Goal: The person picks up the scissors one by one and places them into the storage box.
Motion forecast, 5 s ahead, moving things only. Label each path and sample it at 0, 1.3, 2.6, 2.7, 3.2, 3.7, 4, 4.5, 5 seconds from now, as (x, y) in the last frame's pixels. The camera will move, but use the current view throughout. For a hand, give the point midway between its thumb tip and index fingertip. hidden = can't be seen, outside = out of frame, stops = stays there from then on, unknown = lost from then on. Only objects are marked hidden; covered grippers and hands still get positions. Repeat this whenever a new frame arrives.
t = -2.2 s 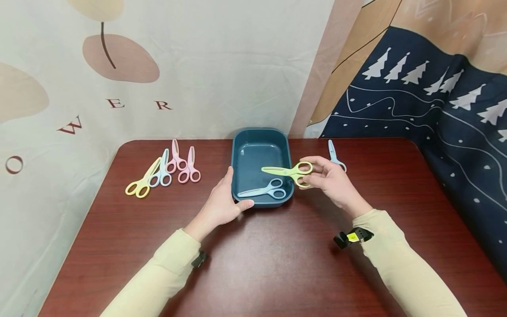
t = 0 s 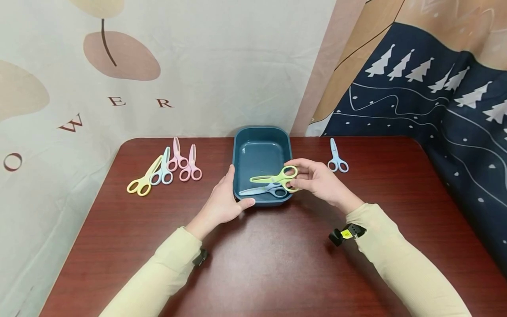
light green scissors: (276, 179) (269, 185) (264, 190) stops
right hand: (281, 175) (271, 179) (266, 184) (266, 185) (265, 182) (265, 183) stops

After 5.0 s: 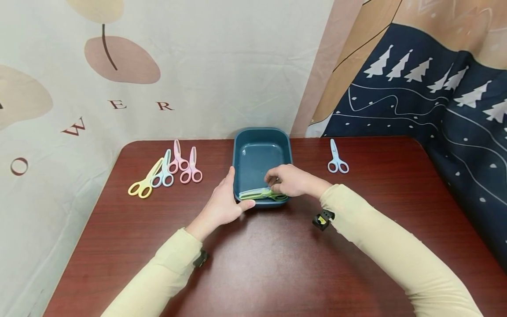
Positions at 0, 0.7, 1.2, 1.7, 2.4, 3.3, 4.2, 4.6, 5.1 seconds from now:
right hand: (261, 186) (263, 179) (268, 177) (276, 172) (287, 169) (300, 168) (314, 164) (322, 162) (329, 161)

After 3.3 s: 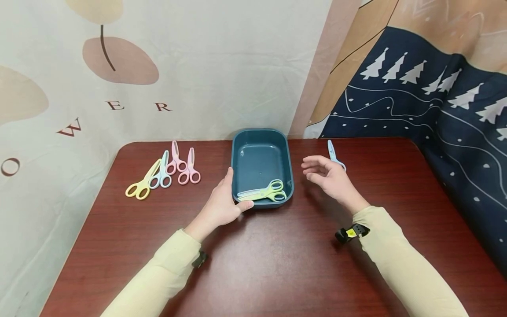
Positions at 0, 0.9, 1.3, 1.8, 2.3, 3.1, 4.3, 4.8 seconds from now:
right hand: (299, 168) (312, 165) (320, 163) (326, 161) (331, 160) (331, 162) (327, 166) (325, 169)

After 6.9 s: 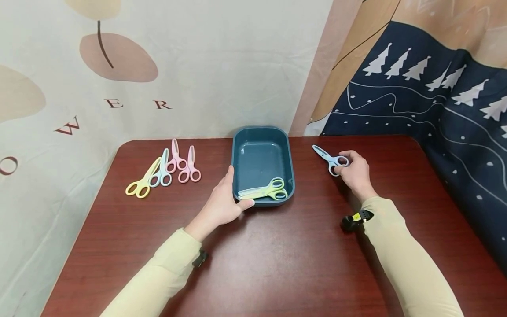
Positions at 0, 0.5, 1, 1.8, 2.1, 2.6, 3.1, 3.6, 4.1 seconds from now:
right hand: (332, 162) (336, 160) (335, 159) (333, 158) (331, 157) (330, 155) (330, 154) stops

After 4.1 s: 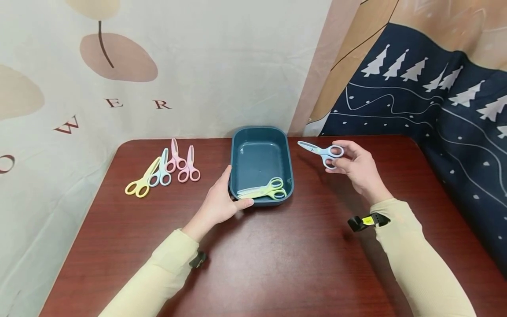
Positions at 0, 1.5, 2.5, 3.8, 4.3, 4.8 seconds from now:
light blue scissors: (322, 152) (307, 153) (295, 155) (280, 159) (275, 162) (270, 165)
right hand: (325, 153) (310, 151) (299, 154) (285, 156) (278, 158) (274, 160)

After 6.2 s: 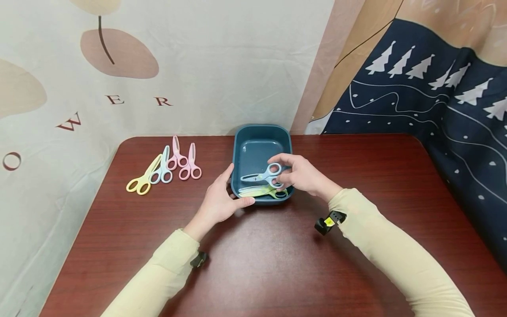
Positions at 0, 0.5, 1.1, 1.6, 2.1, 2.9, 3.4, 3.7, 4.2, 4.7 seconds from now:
right hand: (265, 172) (262, 174) (263, 179) (266, 177) (268, 171) (278, 168) (282, 169) (284, 172) (284, 176) (280, 180)

